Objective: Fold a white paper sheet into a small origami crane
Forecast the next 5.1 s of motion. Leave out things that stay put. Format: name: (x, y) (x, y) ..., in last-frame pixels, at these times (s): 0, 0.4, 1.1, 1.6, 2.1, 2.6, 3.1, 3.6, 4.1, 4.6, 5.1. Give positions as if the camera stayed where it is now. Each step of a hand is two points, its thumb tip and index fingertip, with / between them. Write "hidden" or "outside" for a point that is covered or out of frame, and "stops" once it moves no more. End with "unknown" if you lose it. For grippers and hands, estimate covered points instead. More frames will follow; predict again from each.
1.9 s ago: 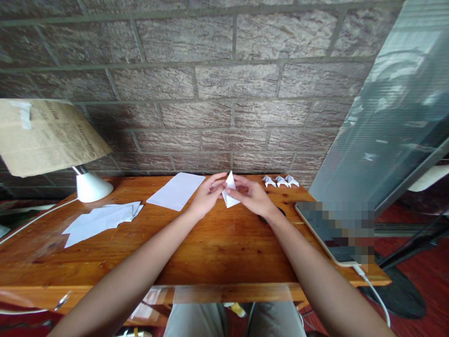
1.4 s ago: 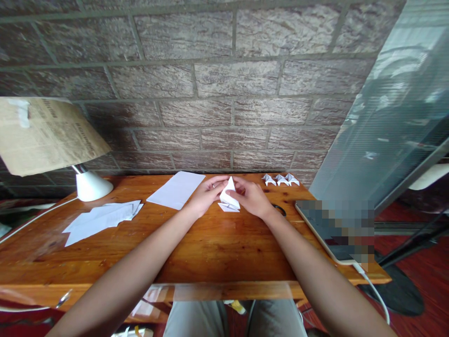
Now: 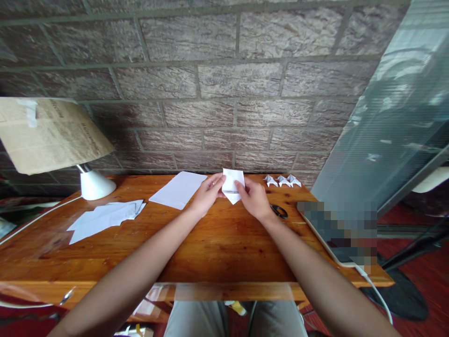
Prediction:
folded white origami paper: (233, 185) (234, 186) (230, 191) (225, 192) (224, 191) (224, 190) (224, 190) (225, 191) (222, 193) (228, 183) (232, 179)
left hand: (227, 177)/(229, 175) (228, 182)/(229, 173) (224, 175)/(225, 176) (224, 175)/(224, 176) (222, 174)/(224, 174) (221, 171)/(223, 170) (220, 172)/(221, 171) (222, 172)/(223, 172) (218, 172)/(217, 174) (225, 175)/(227, 171) (228, 178)/(226, 174)
right hand: (236, 182)/(233, 187) (236, 182)/(233, 183) (231, 185)/(229, 187) (230, 189)/(222, 178) (220, 198)/(218, 179) (225, 192)/(221, 178) (224, 191)/(224, 179) (226, 190)/(225, 188) (225, 190)/(223, 195) (234, 181)/(230, 184) (237, 179)/(233, 181)

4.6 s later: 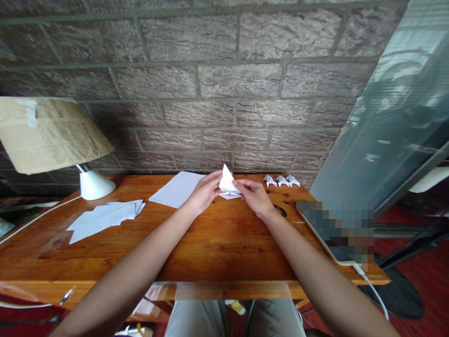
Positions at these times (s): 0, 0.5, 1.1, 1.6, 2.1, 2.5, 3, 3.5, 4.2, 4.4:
left hand: (225, 175)/(227, 171) (228, 178)/(226, 174) (226, 177)/(229, 172) (226, 177)/(231, 179) (232, 183)/(228, 168) (229, 183)/(227, 179) (229, 186)/(230, 182) (229, 184)/(231, 181) (227, 180)/(224, 175) (227, 179)/(223, 175)
right hand: (234, 181)/(230, 184) (237, 179)/(233, 181) (237, 180)/(233, 178) (232, 184)/(231, 180) (228, 190)/(234, 179) stops

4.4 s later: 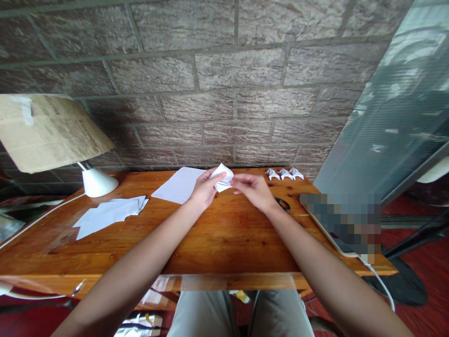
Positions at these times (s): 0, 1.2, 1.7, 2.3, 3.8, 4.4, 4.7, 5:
folded white origami paper: (222, 179) (226, 179) (236, 182) (240, 184) (234, 181) (230, 178) (231, 183) (231, 182)
left hand: (228, 173)/(224, 169) (229, 174)/(226, 170) (231, 185)/(233, 179) (239, 187)/(239, 183) (228, 172)/(231, 172) (227, 172)/(226, 168) (231, 178)/(231, 172) (231, 177)/(231, 173)
right hand: (230, 182)/(228, 179) (233, 177)/(234, 175) (242, 169)/(240, 170) (242, 169)/(243, 167) (239, 174)/(238, 175) (238, 174)/(237, 174) (236, 176)/(234, 175) (235, 177)/(234, 178)

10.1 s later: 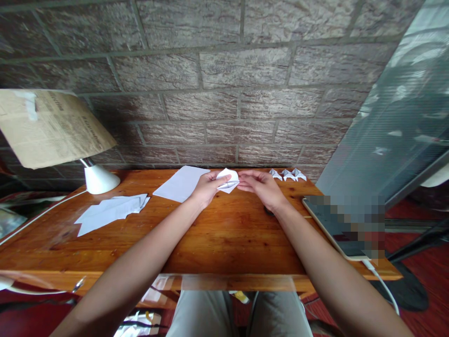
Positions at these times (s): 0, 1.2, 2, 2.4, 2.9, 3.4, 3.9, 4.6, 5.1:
folded white origami paper: (227, 181) (231, 182) (230, 182) (230, 182) (235, 185) (234, 182) (238, 184) (237, 182) (233, 179)
left hand: (234, 176)/(233, 173) (235, 176)/(234, 176) (235, 178)/(233, 177) (232, 173)/(232, 176) (227, 166)/(236, 173) (233, 174)/(233, 171) (239, 181)/(237, 176) (240, 179)/(238, 177) (235, 175)/(233, 175)

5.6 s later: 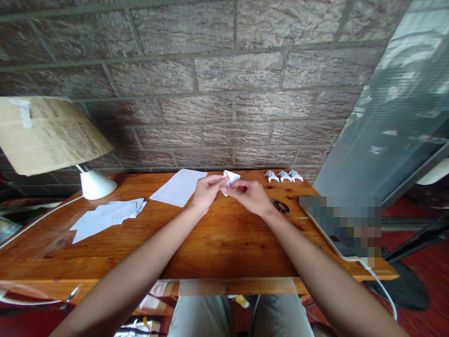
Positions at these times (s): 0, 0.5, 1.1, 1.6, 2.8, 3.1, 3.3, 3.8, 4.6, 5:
right hand: (225, 188)/(227, 191) (228, 186)/(230, 189) (234, 179)/(240, 176) (226, 190)/(230, 190) (229, 186)/(231, 190) (229, 185)/(231, 190) (230, 185)/(232, 191) (228, 188)/(231, 191) (227, 190)/(231, 194) (228, 186)/(229, 190)

